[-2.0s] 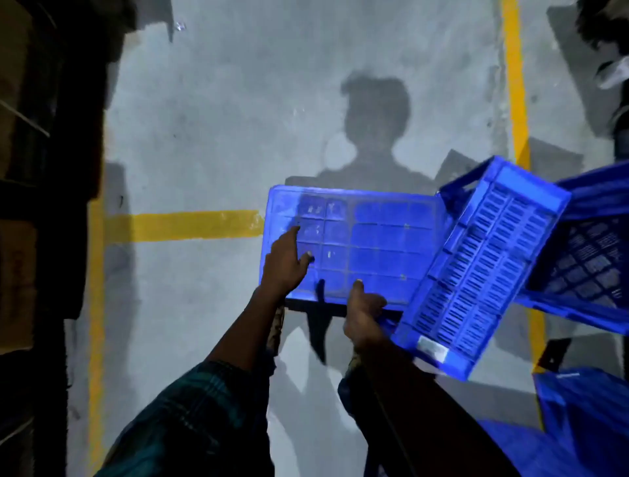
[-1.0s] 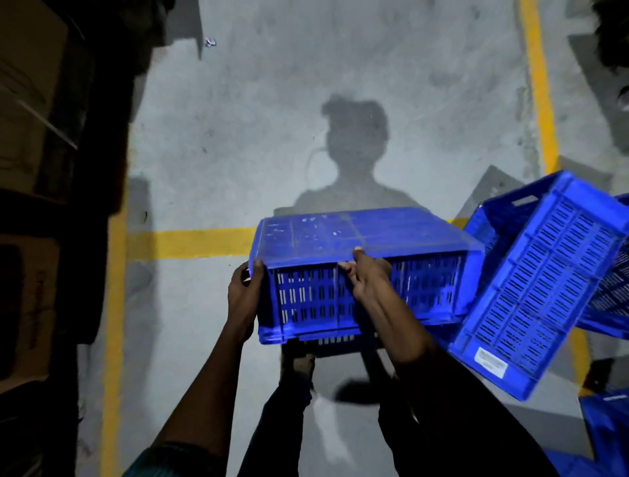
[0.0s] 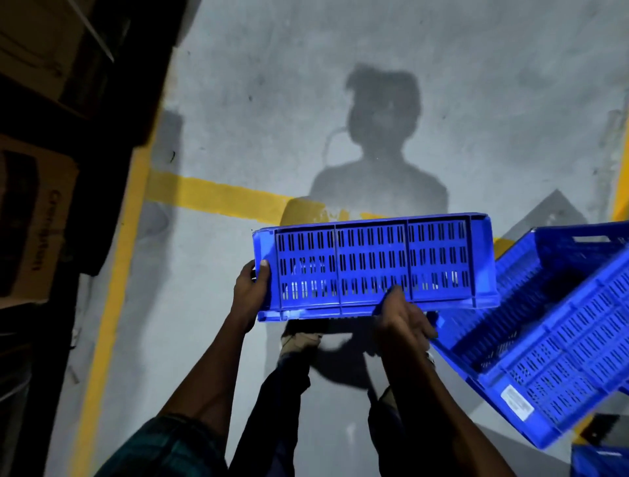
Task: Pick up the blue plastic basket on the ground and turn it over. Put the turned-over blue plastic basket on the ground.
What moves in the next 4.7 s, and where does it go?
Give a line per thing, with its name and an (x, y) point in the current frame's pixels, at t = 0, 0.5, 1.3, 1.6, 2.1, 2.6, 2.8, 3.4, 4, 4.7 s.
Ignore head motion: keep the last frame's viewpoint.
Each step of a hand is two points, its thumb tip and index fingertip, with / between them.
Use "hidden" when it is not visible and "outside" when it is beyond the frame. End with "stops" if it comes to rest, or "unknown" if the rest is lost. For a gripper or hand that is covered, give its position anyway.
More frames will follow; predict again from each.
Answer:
blue plastic basket with solid bottom: (374, 268) (372, 223) (343, 239) (337, 255) (325, 288) (232, 362) (195, 375) (161, 328) (159, 308) (159, 308)
left hand: (264, 260)/(268, 267) (284, 275)/(271, 263) (264, 266)/(274, 291) (255, 267)/(262, 293) (226, 327)/(227, 338) outside outside (106, 423)/(108, 431) (82, 417)/(73, 423) outside/(174, 442)
right hand: (393, 286)/(392, 316) (376, 224)/(373, 239) (413, 231)/(429, 220) (409, 225)/(442, 205) (394, 236)/(416, 240) (259, 276)/(282, 257) (205, 294)/(223, 275) (154, 269)/(164, 256) (118, 312)/(121, 278) (343, 467)/(381, 418)

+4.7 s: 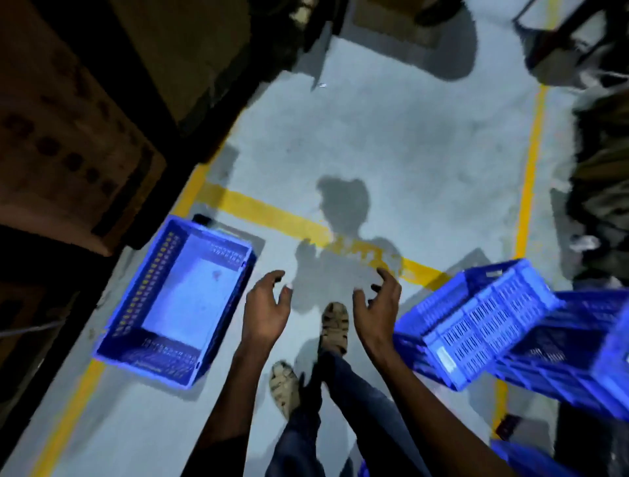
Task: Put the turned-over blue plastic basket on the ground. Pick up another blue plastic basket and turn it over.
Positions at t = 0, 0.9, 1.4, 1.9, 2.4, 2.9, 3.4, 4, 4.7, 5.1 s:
blue plastic basket with lattice bottom: (477, 323) (477, 323) (497, 332) (479, 334) (477, 304) (490, 269) (449, 255) (333, 286) (164, 329) (155, 291)
left hand: (292, 288)/(287, 278) (459, 334)/(441, 324) (501, 361)/(479, 353) (529, 338)/(503, 340) (528, 282)/(539, 282) (477, 194)/(492, 219) (344, 233)/(286, 235) (112, 385)/(112, 400) outside (50, 408)/(45, 437)
right hand: (365, 292)/(383, 272) (485, 384)/(495, 387) (497, 402)/(510, 402) (548, 424)/(542, 420) (547, 379)/(540, 378) (621, 307)/outside outside (496, 217)/(504, 249) (196, 207)/(213, 204) (172, 199)/(187, 191)

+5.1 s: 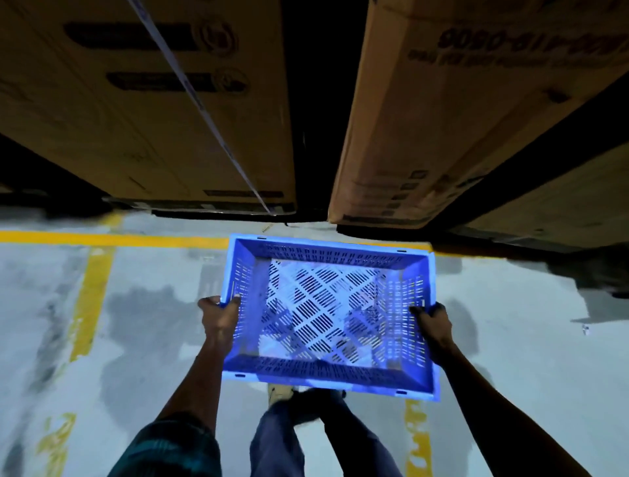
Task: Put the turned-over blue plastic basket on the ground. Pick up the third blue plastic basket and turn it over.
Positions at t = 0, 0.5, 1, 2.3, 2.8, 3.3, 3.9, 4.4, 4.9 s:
blue plastic basket with lattice bottom: (329, 315) (315, 287) stops
left hand: (238, 297)/(220, 304) (255, 283)/(242, 281) (253, 281)/(243, 281) (336, 327)/(332, 311) outside outside outside outside outside
right hand: (412, 306)/(423, 312) (381, 283)/(389, 281) (379, 289)/(385, 279) (371, 349)/(389, 334) outside outside outside outside outside

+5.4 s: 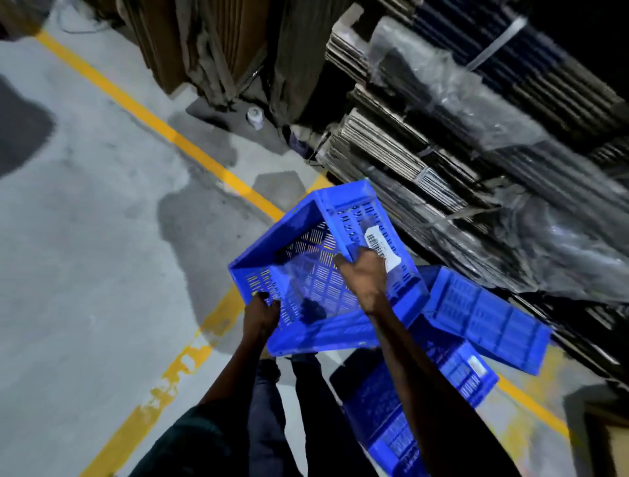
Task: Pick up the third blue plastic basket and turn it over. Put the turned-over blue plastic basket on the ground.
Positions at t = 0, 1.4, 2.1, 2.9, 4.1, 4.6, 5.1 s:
blue lattice basket with large barcode label: (329, 270) outside outside outside outside outside outside
left hand: (278, 302)/(268, 302) outside outside outside outside outside outside
right hand: (338, 256)/(349, 264) outside outside outside outside outside outside

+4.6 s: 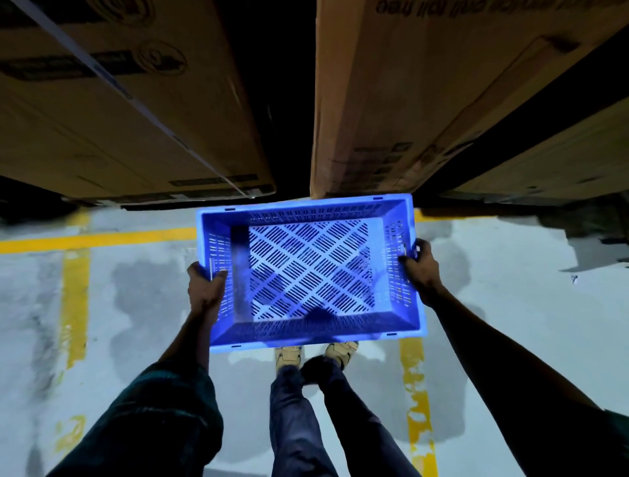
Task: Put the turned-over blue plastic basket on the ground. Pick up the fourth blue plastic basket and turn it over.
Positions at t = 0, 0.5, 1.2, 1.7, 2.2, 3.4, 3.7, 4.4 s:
blue lattice basket with large barcode label: (311, 272) (313, 278) (319, 272) (331, 269) (308, 270) (284, 240) stops
left hand: (226, 270)/(207, 270) (227, 278)/(204, 265) (234, 314)/(222, 299) (239, 315)/(231, 297) (220, 315)/(205, 303) outside/(352, 453) outside outside
right hand: (403, 257)/(412, 248) (402, 272)/(413, 245) (418, 311)/(430, 275) (428, 317)/(435, 283) (403, 320)/(417, 284) outside outside outside

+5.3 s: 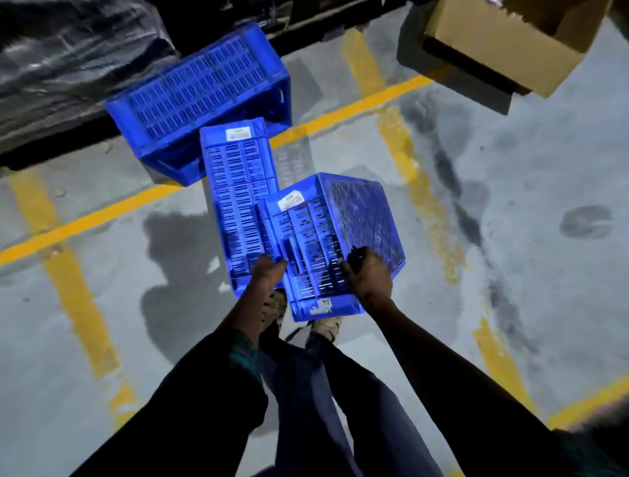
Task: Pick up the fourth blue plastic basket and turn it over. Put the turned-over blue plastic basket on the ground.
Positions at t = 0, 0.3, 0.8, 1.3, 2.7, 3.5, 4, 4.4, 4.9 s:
blue lattice basket with torn sticker: (332, 246) (332, 245) (408, 294) (474, 416) hidden outside outside outside outside
left hand: (294, 260)/(283, 267) (304, 256)/(301, 261) (368, 239)/(371, 257) (499, 391)/(489, 381) unknown
right hand: (341, 261)/(357, 260) (359, 258)/(373, 257) (476, 312)/(475, 314) outside outside unknown

